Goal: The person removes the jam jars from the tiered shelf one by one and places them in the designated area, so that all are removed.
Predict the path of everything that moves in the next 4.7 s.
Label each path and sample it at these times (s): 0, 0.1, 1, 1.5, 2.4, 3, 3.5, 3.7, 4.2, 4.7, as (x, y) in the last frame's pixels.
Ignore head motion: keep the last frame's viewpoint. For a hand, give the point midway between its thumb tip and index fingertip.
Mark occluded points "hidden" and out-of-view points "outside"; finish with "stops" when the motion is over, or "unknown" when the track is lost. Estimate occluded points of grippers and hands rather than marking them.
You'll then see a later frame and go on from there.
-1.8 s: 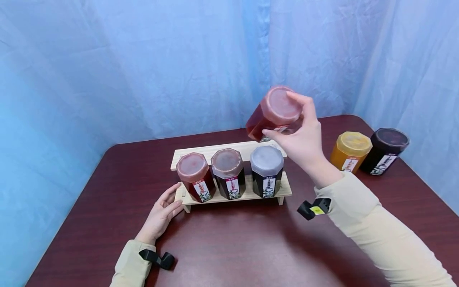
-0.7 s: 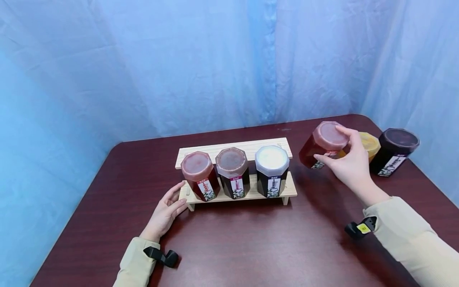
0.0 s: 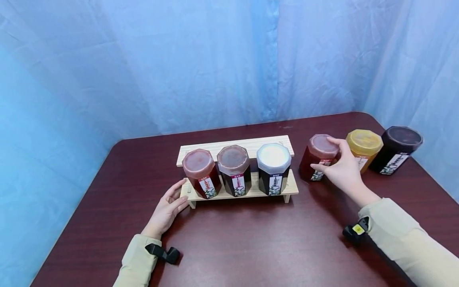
right hand: (323, 150) (321, 150) (321, 148) (321, 147) (320, 148) (323, 154) (324, 159) (323, 160) (315, 163) (303, 161)

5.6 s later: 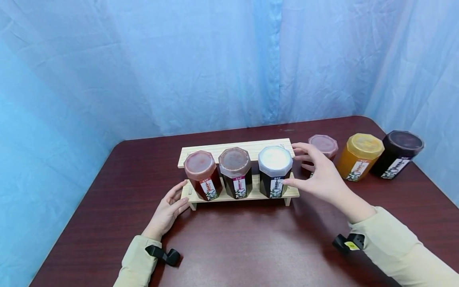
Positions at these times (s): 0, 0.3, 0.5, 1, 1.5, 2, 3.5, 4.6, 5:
dark jam jar with white lid: (275, 172) (275, 172) (275, 172) (275, 172) (275, 172) (274, 172) (274, 172) (291, 170) (304, 173)
right hand: (289, 163) (284, 164) (281, 165) (276, 168) (275, 169) (276, 170) (276, 170) (293, 167) (306, 172)

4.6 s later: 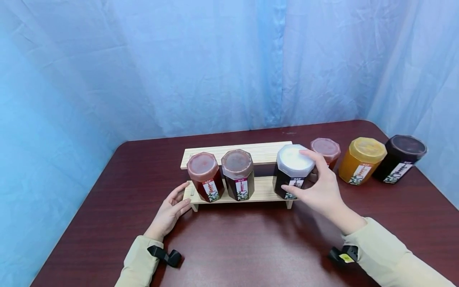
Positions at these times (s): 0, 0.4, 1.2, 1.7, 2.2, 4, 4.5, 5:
dark jam jar with white lid: (293, 172) (306, 175) (335, 182) (353, 185) (374, 191) hidden (421, 187) (421, 186)
right hand: (295, 169) (308, 174) (337, 181) (357, 185) (377, 189) unknown

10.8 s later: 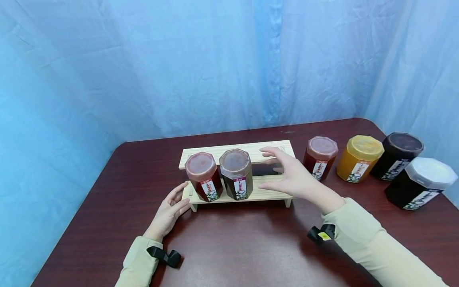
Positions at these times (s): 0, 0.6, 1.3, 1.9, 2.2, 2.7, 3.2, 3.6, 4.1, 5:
dark jam jar with brownish lid: (237, 175) (237, 175) (236, 174) (237, 174) (237, 175) (239, 176) (246, 180) (253, 183) (259, 185) (276, 187)
right hand: (263, 167) (247, 172) (241, 172) (240, 172) (241, 172) (242, 173) (250, 178) (257, 180) (263, 182) (279, 185)

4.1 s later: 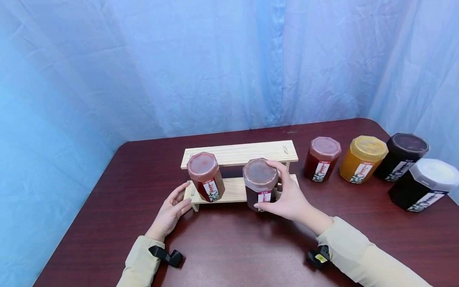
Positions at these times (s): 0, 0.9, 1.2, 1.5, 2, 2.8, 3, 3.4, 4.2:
dark jam jar with brownish lid: (261, 185) (278, 188) (286, 186) (294, 187) (310, 183) (347, 186) (355, 189) (364, 193) (374, 188)
right hand: (265, 183) (281, 185) (289, 184) (297, 184) (315, 180) (350, 185) (357, 187) (367, 187) (378, 182)

